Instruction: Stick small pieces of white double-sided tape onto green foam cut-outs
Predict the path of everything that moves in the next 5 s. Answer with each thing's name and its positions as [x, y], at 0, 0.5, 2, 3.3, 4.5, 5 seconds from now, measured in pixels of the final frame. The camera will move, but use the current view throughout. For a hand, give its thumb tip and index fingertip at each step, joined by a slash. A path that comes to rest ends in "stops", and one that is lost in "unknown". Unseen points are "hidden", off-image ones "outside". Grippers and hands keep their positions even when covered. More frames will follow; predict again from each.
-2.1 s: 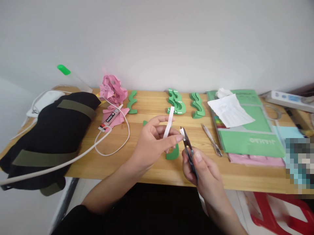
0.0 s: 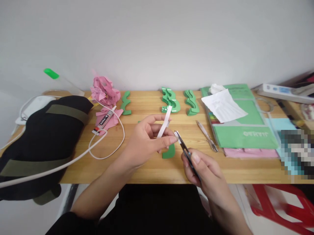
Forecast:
white double-sided tape roll: [162, 131] [162, 131] [159, 125] [165, 116] [167, 118] [170, 98]
blue-handled thread snips: [188, 155] [187, 155] [185, 155] [193, 141] [196, 138] [192, 143]
thin white tape piece: hidden hidden [177, 119] [180, 114] [182, 118] [187, 90]
thin white tape piece: [177, 136] [178, 138] [178, 142] [181, 138] [183, 141] [190, 114]
left hand: [181, 140]/[171, 121] [182, 141]/[171, 121] [179, 138]/[167, 109] [173, 122]/[169, 106] [176, 125]/[172, 107] [181, 106]/[172, 86]
right hand: [191, 153]/[188, 171] [191, 153]/[187, 171] [187, 161]/[189, 167] [192, 140]/[193, 142] [201, 128]/[197, 128] [200, 152]/[197, 149]

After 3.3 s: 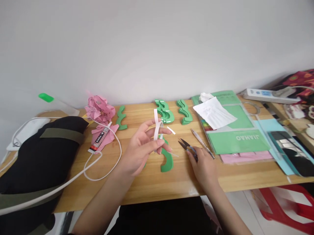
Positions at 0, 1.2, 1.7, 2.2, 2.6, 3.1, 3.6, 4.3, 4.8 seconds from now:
white double-sided tape roll: [158, 133] [160, 135] [160, 117] [149, 107] [151, 113] [137, 140] [143, 122] stops
thin white tape piece: [171, 131] [174, 134] [175, 109] [165, 100] [166, 106] [175, 130] [174, 132] hidden hidden
thin white tape piece: [175, 155] [177, 157] [180, 130] hidden hidden hidden [152, 124] hidden hidden
left hand: [165, 139]/[161, 123] [168, 142]/[164, 123] [171, 125]/[162, 105] [157, 111]/[151, 92] [159, 118]/[156, 97] [139, 142]/[135, 127] [148, 121]/[146, 109] [144, 123]/[144, 110] [143, 123]/[145, 110]
right hand: [189, 150]/[190, 151] [193, 140]/[190, 141] [198, 160]/[195, 157] [177, 98]/[171, 101] [169, 108]/[171, 114] [178, 139]/[179, 135] [178, 142]/[176, 137] [146, 123]/[153, 111] [145, 124]/[152, 108]

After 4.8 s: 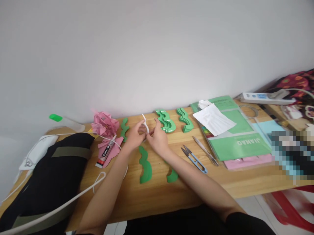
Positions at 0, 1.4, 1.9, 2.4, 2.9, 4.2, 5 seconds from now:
wavy green foam cut-out: [145, 165] [145, 165] [145, 165] [146, 159] [156, 163] [148, 151] [148, 151]
thin white tape piece: hidden [172, 133] [177, 159] [179, 162] [182, 158] [170, 145] [169, 147]
left hand: [146, 134]/[147, 121] [151, 153]/[151, 150] [147, 163]/[147, 157] [164, 168]/[165, 159] [162, 165]/[162, 156] [168, 170]/[166, 155] [173, 173]/[167, 153]
right hand: [148, 135]/[154, 119] [171, 138]/[174, 136] [176, 165]/[182, 162] [181, 167]/[183, 165] [184, 164]/[187, 162] [170, 147]/[177, 149] [169, 149]/[173, 150]

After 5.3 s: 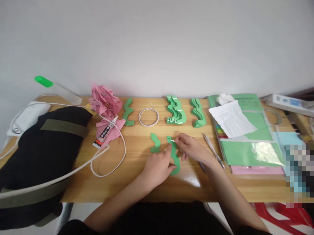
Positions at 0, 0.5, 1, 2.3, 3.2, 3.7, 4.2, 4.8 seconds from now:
thin white tape piece: hidden hidden hidden hidden hidden [180, 167] [181, 162] [173, 156]
left hand: [173, 167]/[170, 145] [174, 167]/[168, 143] [174, 166]/[169, 142] [174, 166]/[168, 144] [177, 156]/[169, 139] [158, 152]/[167, 148] [161, 169]/[164, 164] [170, 174]/[169, 160]
right hand: [175, 141]/[177, 143] [175, 138]/[177, 142] [173, 139]/[175, 142] [173, 138]/[174, 142] [180, 137]/[185, 144] [183, 177]/[182, 170] [183, 166]/[187, 168] [175, 157]/[177, 160]

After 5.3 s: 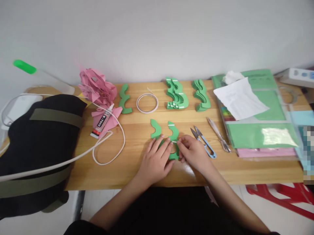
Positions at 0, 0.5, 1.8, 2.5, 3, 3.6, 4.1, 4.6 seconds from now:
white double-sided tape roll: [147, 103] [147, 103] [163, 135] [183, 161] [187, 162] [176, 148] [185, 156] [186, 164]
blue-handled thread snips: [204, 142] [204, 142] [204, 142] [204, 142] [204, 142] [202, 141] [211, 150] [211, 151]
thin white tape piece: [175, 142] [173, 141] [183, 153] hidden hidden hidden hidden hidden
left hand: [173, 160]/[173, 144] [177, 161]/[174, 142] [159, 144]/[150, 122] [197, 183]/[189, 151] [205, 176]/[188, 161] [186, 147]/[176, 140] [197, 157]/[187, 148] [200, 164]/[191, 156]
right hand: [176, 142]/[178, 146] [175, 141]/[177, 145] [206, 152]/[186, 146] [202, 160]/[199, 160] [199, 146]/[200, 150] [211, 150]/[205, 146] [220, 151]/[205, 159] [217, 153]/[211, 165]

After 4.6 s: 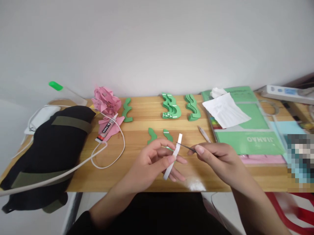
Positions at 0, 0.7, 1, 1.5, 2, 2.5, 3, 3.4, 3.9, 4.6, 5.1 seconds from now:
white double-sided tape roll: [173, 161] [171, 163] [170, 164] [174, 177] [178, 188] [174, 199] [177, 204] [170, 176] [169, 161] [171, 156] [173, 156]
blue-handled thread snips: [191, 149] [192, 150] [192, 150] [195, 151] [195, 176] [198, 197] [202, 206] [221, 165] [191, 152] [190, 146] [200, 142]
small white tape piece: hidden [178, 139] [177, 140] [178, 142] [177, 164] [178, 185] [181, 189] [155, 156] [156, 140] [160, 136] [158, 135]
small white tape piece: hidden hidden hidden hidden hidden hidden hidden hidden hidden [180, 137] [177, 128]
left hand: [179, 156]/[175, 152] [178, 156]/[175, 153] [177, 156]/[174, 153] [185, 171]/[180, 166] [180, 180]/[193, 183] [180, 182]/[184, 202] [184, 183]/[189, 197] [174, 174]/[172, 156] [178, 162]/[172, 143] [179, 157]/[177, 140] [182, 159]/[174, 131]
right hand: [194, 149]/[194, 163] [192, 150]/[196, 165] [192, 151]/[197, 167] [200, 152]/[198, 166] [202, 183]/[200, 191] [206, 209]/[215, 213] [217, 226]/[205, 214] [227, 173]/[202, 157] [191, 157]/[183, 155] [191, 148]/[187, 152] [203, 147]/[186, 143]

